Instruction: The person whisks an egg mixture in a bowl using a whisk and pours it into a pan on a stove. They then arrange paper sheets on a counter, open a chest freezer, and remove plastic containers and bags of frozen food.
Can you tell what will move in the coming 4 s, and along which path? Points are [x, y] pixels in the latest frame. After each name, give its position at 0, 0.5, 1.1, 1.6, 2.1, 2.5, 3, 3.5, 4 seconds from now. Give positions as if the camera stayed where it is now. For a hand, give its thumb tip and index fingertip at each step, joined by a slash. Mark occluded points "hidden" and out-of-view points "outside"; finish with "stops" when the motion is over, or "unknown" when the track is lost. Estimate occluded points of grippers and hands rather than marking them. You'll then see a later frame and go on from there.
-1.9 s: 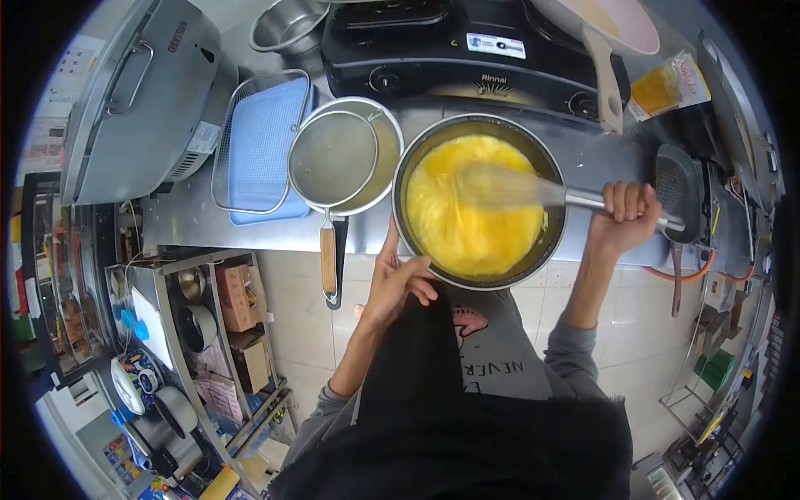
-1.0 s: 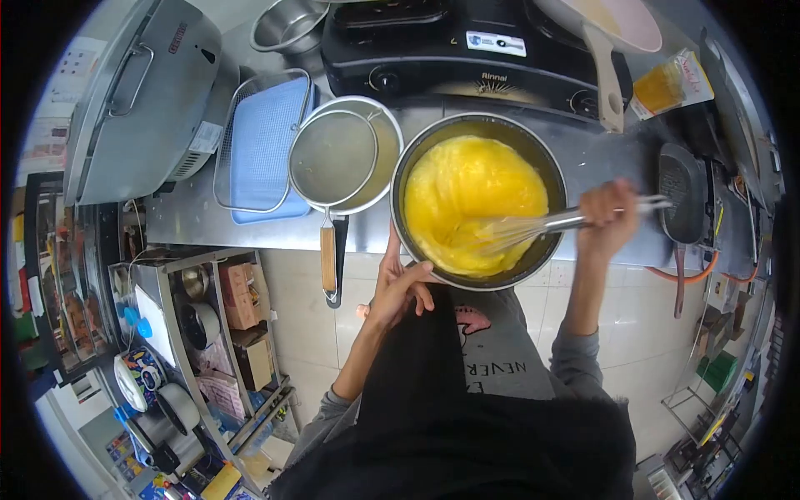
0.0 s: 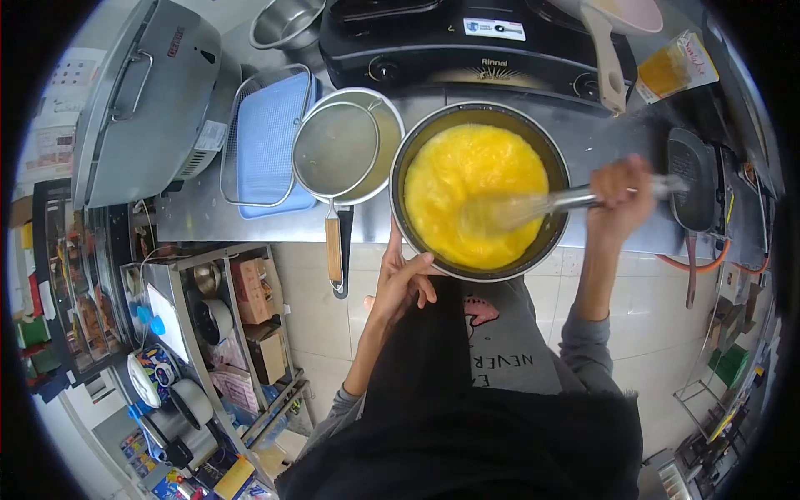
steel balloon whisk: [565, 200] [563, 189] [574, 197] [549, 199] [562, 174] [569, 179] stops
right hand: [616, 152]/[620, 180] [629, 152]/[627, 176] [604, 156]/[615, 189] [583, 154]/[594, 185] [608, 129]/[612, 157] [662, 176]/[651, 202] [660, 179]/[649, 204] [656, 170]/[648, 191] [656, 162]/[649, 187]

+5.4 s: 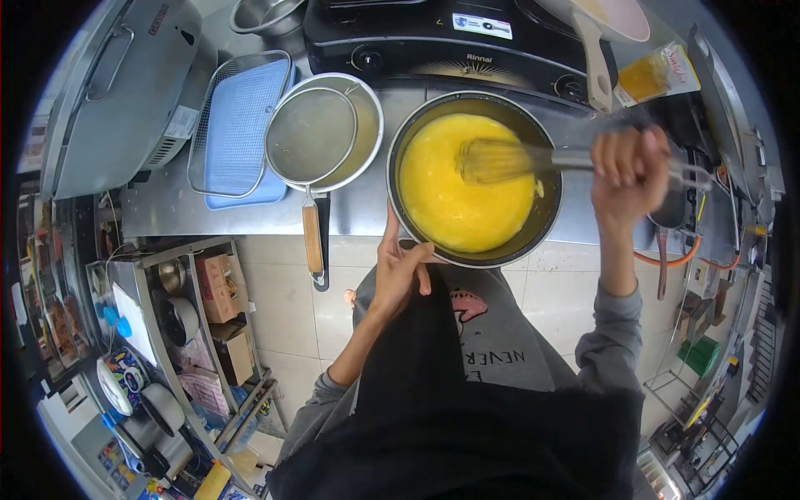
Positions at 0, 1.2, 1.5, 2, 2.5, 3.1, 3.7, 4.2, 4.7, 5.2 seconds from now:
dark metal mixing pot: [474, 179] [465, 174] [466, 174] [468, 172] [468, 174] [466, 173] [474, 168] [471, 154] stops
steel balloon whisk: [569, 160] [545, 191] [551, 186] [544, 182] [540, 176] [538, 128] [502, 120] [565, 119] [558, 166] [503, 97]
left hand: [429, 246]/[391, 202] [424, 243]/[385, 203] [425, 240]/[385, 198] [424, 241]/[386, 200] [425, 243]/[388, 200] [421, 239]/[381, 198] [432, 236]/[392, 190] [443, 228]/[398, 188] stops
right hand: [651, 136]/[643, 168] [591, 151]/[596, 180] [611, 145]/[611, 168] [600, 143]/[604, 171] [595, 137]/[595, 160] [597, 122]/[594, 149] [556, 107]/[560, 136] [608, 117]/[605, 141] [545, 179]/[573, 193] [561, 51]/[572, 86]

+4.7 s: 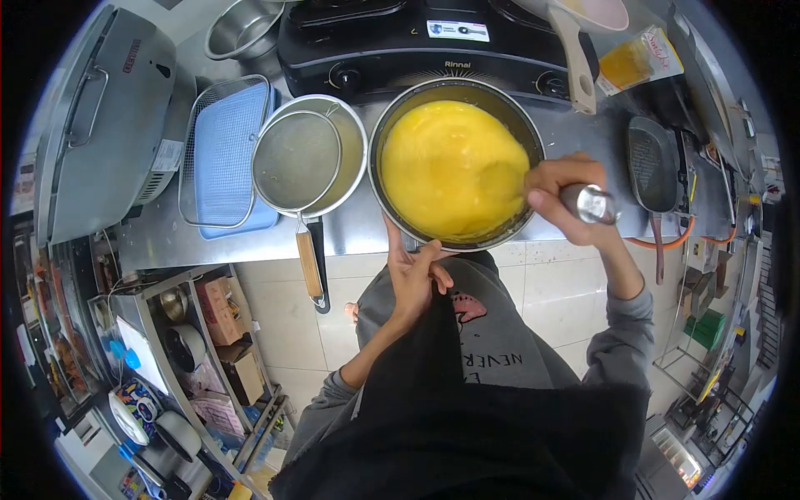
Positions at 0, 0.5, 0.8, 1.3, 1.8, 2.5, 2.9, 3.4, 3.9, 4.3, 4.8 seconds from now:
steel balloon whisk: [542, 191] [492, 124] [527, 109] [542, 151] [504, 167] [532, 158] [563, 164] [529, 197] [525, 135] stops
pink frying pan: [572, 6] [572, 6] [572, 6] [572, 6] [572, 6] [572, 6] [572, 6] [572, 6] [572, 6] outside outside
left hand: [435, 243]/[386, 214] [433, 241]/[384, 212] [437, 243]/[388, 212] [434, 243]/[388, 213] [435, 240]/[384, 211] [435, 243]/[384, 214] [440, 245]/[387, 214] [441, 256]/[386, 221] [434, 237]/[386, 211] [391, 251]/[381, 231] [368, 233]/[361, 215]
right hand: [531, 195]/[561, 205] [540, 64]/[553, 98] [507, 78]/[542, 106] [576, 111]/[592, 144] [576, 140]/[572, 170] [606, 142]/[600, 167] [596, 147]/[601, 171] [579, 189]/[573, 192] [656, 153]/[647, 137] [594, 39]/[575, 35] [635, 62]/[627, 60]

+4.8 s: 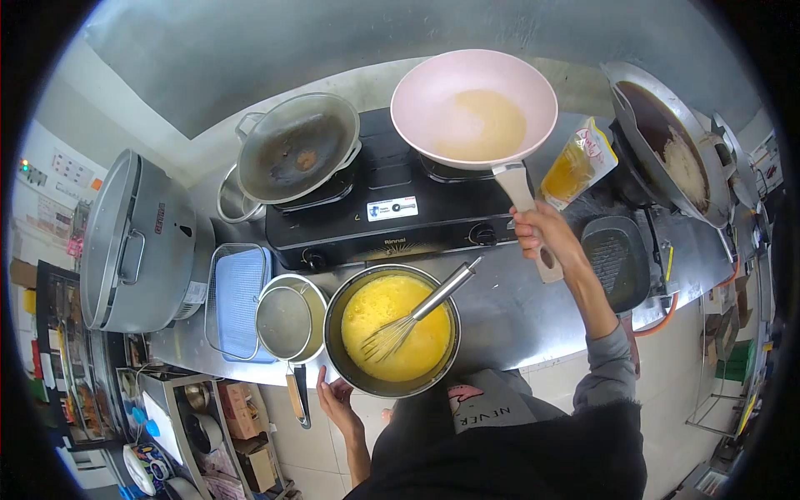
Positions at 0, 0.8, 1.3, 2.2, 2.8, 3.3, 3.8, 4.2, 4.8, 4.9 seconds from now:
dark metal mixing pot: [392, 330] [392, 330] [392, 331] [393, 332] [404, 331] [441, 331] [585, 221] [607, 128] [597, 110] [599, 106]
steel balloon whisk: [418, 314] [418, 314] [418, 314] [454, 364] [431, 354] [497, 338] [649, 196] [636, 90] [598, 60] [596, 53]
left hand: [322, 384]/[323, 369] [325, 364]/[324, 352] [348, 380]/[339, 370] [331, 319]/[327, 311] [331, 303]/[351, 299] [378, 435]/[354, 343] [556, 354]/[448, 229] [613, 203]/[523, 110] [599, 113]/[537, 82] [600, 111]/[543, 85]
right hand: [520, 215]/[516, 213] [528, 209]/[518, 207] [484, 266]/[482, 249] [474, 367]/[484, 371] [450, 361]/[464, 333] [536, 331]/[525, 279] [695, 130]/[648, 93] [646, 33]/[614, 37] [597, 19]/[591, 37] [594, 16]/[596, 34]

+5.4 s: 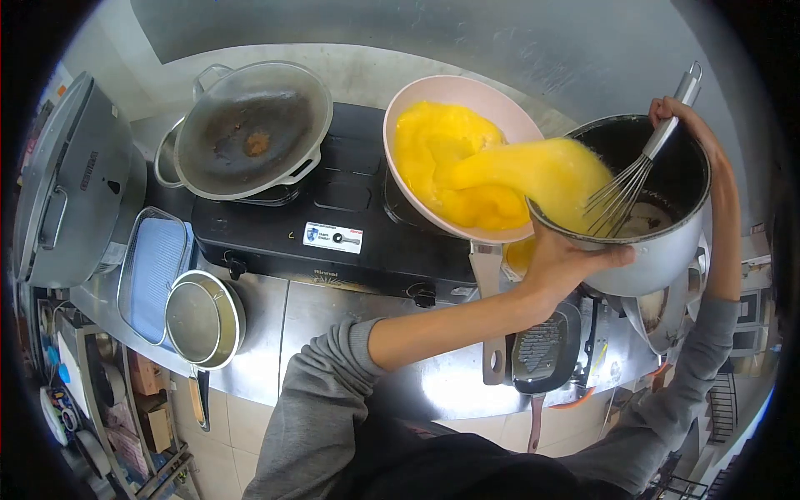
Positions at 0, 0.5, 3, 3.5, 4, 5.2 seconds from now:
dark metal mixing pot: [621, 203] [629, 148] hidden hidden [552, 92] [583, 119]
steel balloon whisk: [648, 154] [633, 94] hidden hidden [480, 59] [590, 66]
left hand: [628, 260]/[586, 201] [630, 227]/[610, 193] unknown
right hand: [661, 101]/[666, 123] [623, 28]/[640, 50] unknown

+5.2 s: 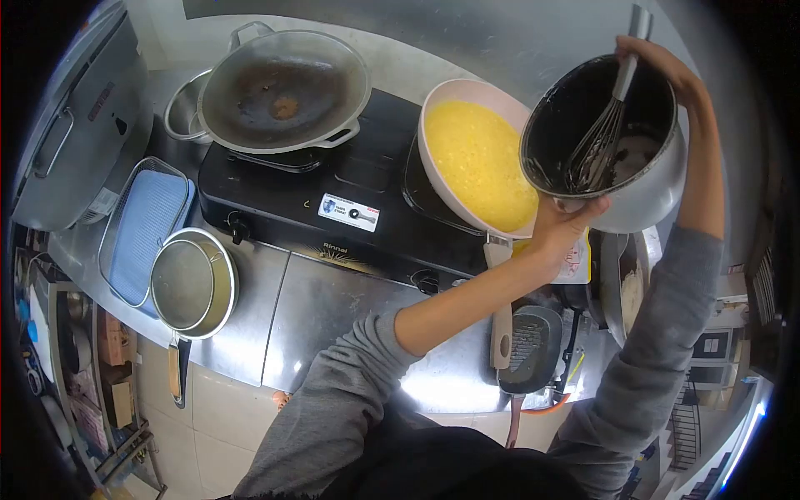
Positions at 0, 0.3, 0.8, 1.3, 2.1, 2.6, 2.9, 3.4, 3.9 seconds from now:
dark metal mixing pot: [605, 140] [616, 165] [625, 181] [633, 190] [236, 417] [265, 395] [253, 382] [288, 379] [308, 394]
steel balloon whisk: [618, 99] [646, 131] [650, 183] [648, 203] [346, 372] [330, 379] [317, 365] [333, 362] [338, 360]
left hand: [608, 201]/[583, 173] [618, 205]/[568, 155] [621, 242]/[563, 127] [604, 266]/[582, 103] [253, 429]/[201, 340] [264, 427]/[232, 353] [252, 412]/[228, 345] [252, 393]/[238, 364] [369, 479]/[381, 473]
right hand: [620, 44]/[627, 63] [671, 92]/[659, 102] [684, 183]/[671, 156] [677, 223]/[670, 186] [421, 396]/[424, 304] [365, 391]/[371, 344] [350, 376]/[356, 333] [349, 378]/[382, 339] [406, 429]/[391, 410]

